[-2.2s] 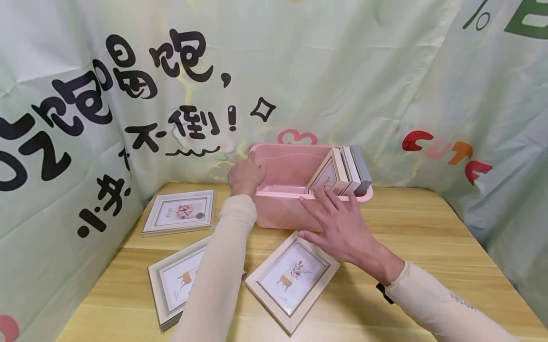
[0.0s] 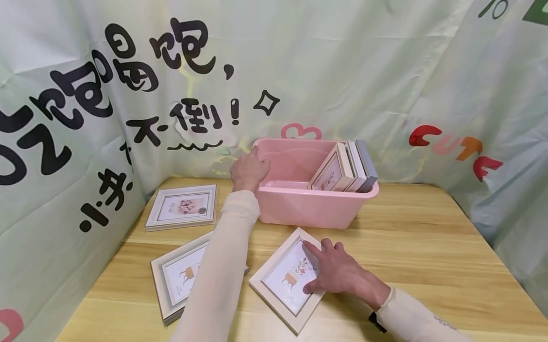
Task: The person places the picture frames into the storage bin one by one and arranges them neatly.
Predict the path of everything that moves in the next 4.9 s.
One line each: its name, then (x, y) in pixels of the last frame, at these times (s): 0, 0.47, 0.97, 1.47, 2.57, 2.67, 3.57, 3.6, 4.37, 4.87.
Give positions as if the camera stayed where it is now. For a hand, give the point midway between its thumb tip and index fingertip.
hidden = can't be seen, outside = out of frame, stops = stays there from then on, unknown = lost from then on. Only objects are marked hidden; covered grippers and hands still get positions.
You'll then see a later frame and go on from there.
cream picture frame with deer print: (295, 277) (297, 278) (297, 278) (300, 273) (303, 262) (306, 260) (304, 268) (304, 268) (314, 256) (334, 205)
right hand: (308, 267) (311, 268) (319, 245) (321, 239) (307, 243) (307, 242) (305, 250) (305, 249) (312, 231) (338, 177)

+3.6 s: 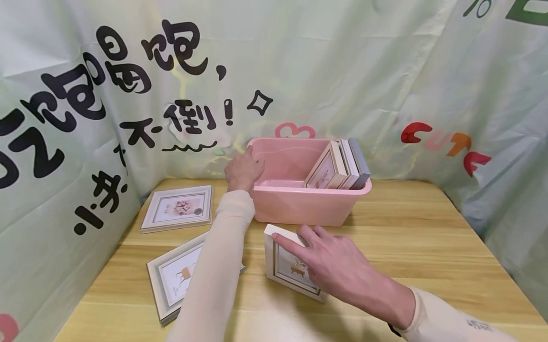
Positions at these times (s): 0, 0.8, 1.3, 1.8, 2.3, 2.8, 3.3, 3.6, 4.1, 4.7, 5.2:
cream picture frame with deer print: (297, 264) (308, 252) (325, 202) (331, 184) (336, 174) (338, 151) (334, 137) (323, 134) (316, 141) (316, 152) (316, 157)
right hand: (298, 246) (306, 228) (330, 174) (342, 154) (347, 139) (351, 114) (343, 97) (335, 95) (327, 108) (327, 124) (327, 127)

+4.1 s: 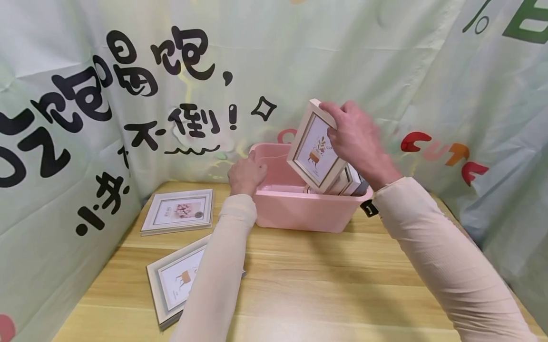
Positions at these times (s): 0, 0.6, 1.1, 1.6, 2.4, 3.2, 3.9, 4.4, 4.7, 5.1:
cream picture frame with deer print: (319, 147) (319, 158) (318, 163) (321, 167) (317, 175) stops
right hand: (331, 115) (330, 131) (330, 134) (332, 145) (333, 152) (331, 154) (330, 161) (334, 159) (353, 164) (357, 180)

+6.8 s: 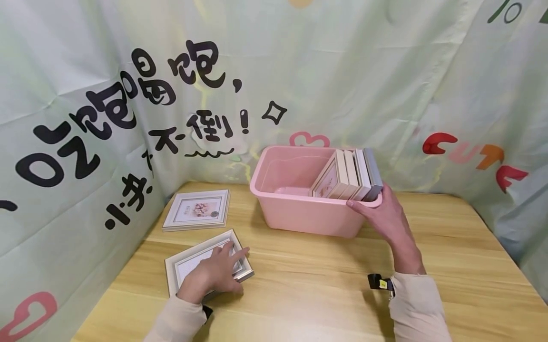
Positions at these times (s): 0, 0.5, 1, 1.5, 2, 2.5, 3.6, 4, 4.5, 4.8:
gray-edged picture frame with deer print: (207, 268) (206, 268) (207, 267) (208, 263) (211, 250) (215, 239) (203, 242) (201, 243) stops
left hand: (249, 270) (245, 274) (243, 274) (245, 267) (244, 249) (240, 240) (216, 237) (210, 221) (197, 209) (198, 211)

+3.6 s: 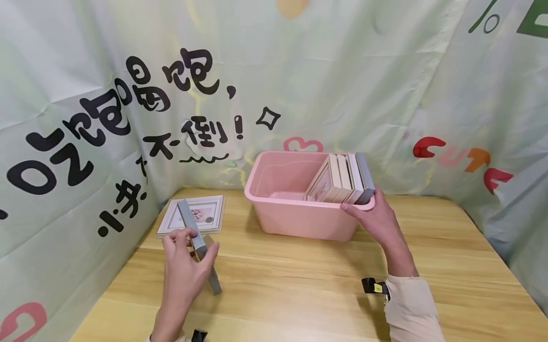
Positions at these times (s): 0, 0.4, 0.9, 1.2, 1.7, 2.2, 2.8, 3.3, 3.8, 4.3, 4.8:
gray-edged picture frame with deer print: (197, 247) (196, 248) (196, 250) (194, 251) (191, 234) (205, 208) (218, 183) (239, 163) (260, 151) (274, 150) (285, 161)
left hand: (210, 242) (205, 226) (191, 214) (193, 215) (203, 203) (218, 173) (233, 143) (251, 121) (271, 111) (287, 108) (301, 124)

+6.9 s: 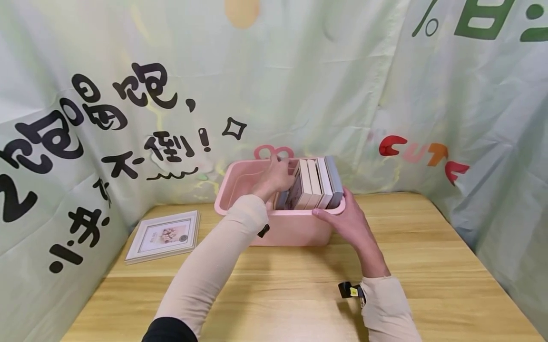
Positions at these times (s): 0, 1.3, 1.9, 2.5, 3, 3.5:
left hand: (296, 167) (299, 165) (268, 157) (227, 167) (212, 176) (206, 196)

